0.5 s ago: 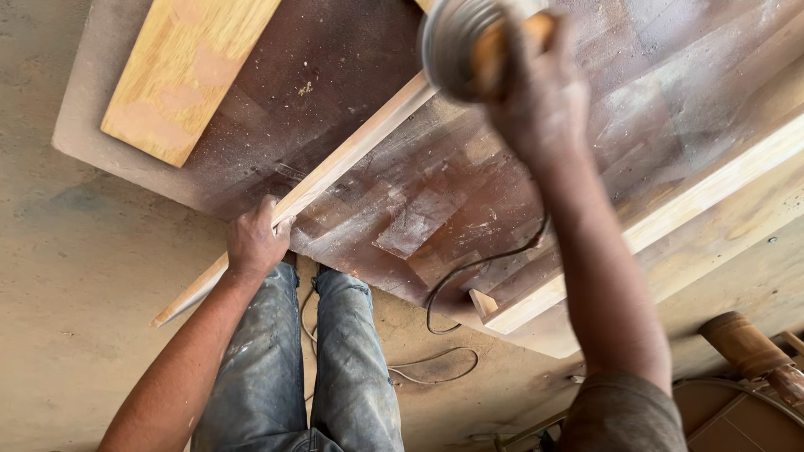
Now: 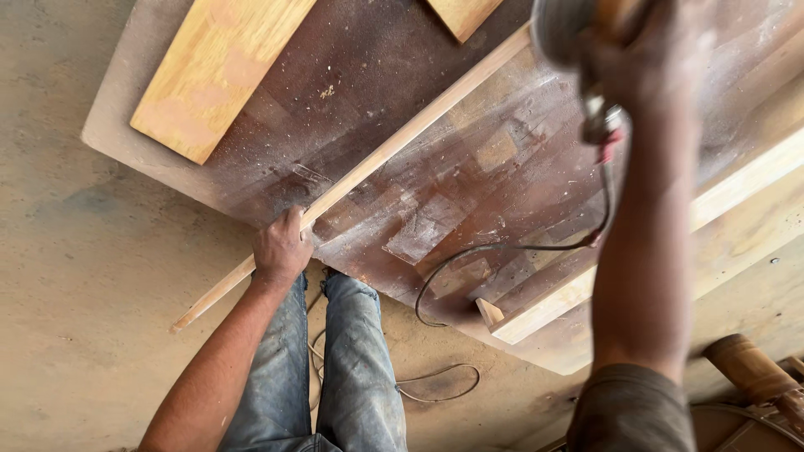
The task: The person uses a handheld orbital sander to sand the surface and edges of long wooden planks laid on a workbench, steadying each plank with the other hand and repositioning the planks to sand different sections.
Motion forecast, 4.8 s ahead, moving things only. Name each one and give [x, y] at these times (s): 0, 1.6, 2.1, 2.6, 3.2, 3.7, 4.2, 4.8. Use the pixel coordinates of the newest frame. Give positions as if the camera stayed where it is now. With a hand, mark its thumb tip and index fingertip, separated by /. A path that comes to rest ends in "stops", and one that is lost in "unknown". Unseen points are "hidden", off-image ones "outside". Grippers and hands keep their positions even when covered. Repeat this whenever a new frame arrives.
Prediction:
long wooden plank: [402, 138] [410, 132] [371, 164] [421, 129] [411, 122] [418, 84] [575, 83] hidden
orbital sander with orange top: [593, 31] [697, 15] [424, 111] [697, 0] [621, 19] [548, 181] [449, 308] [492, 368]
left hand: [305, 228]/[300, 210] [340, 183]/[334, 173] [338, 185]/[336, 183] [345, 185]/[340, 182] [338, 193]/[326, 182] [378, 143]/[342, 112] [498, 140]/[458, 101] unknown
right hand: [584, 30]/outside outside [443, 138]/[436, 98] outside [613, 38]/outside [534, 193]/[594, 174] [441, 322]/[484, 307] [476, 371]/[526, 377]

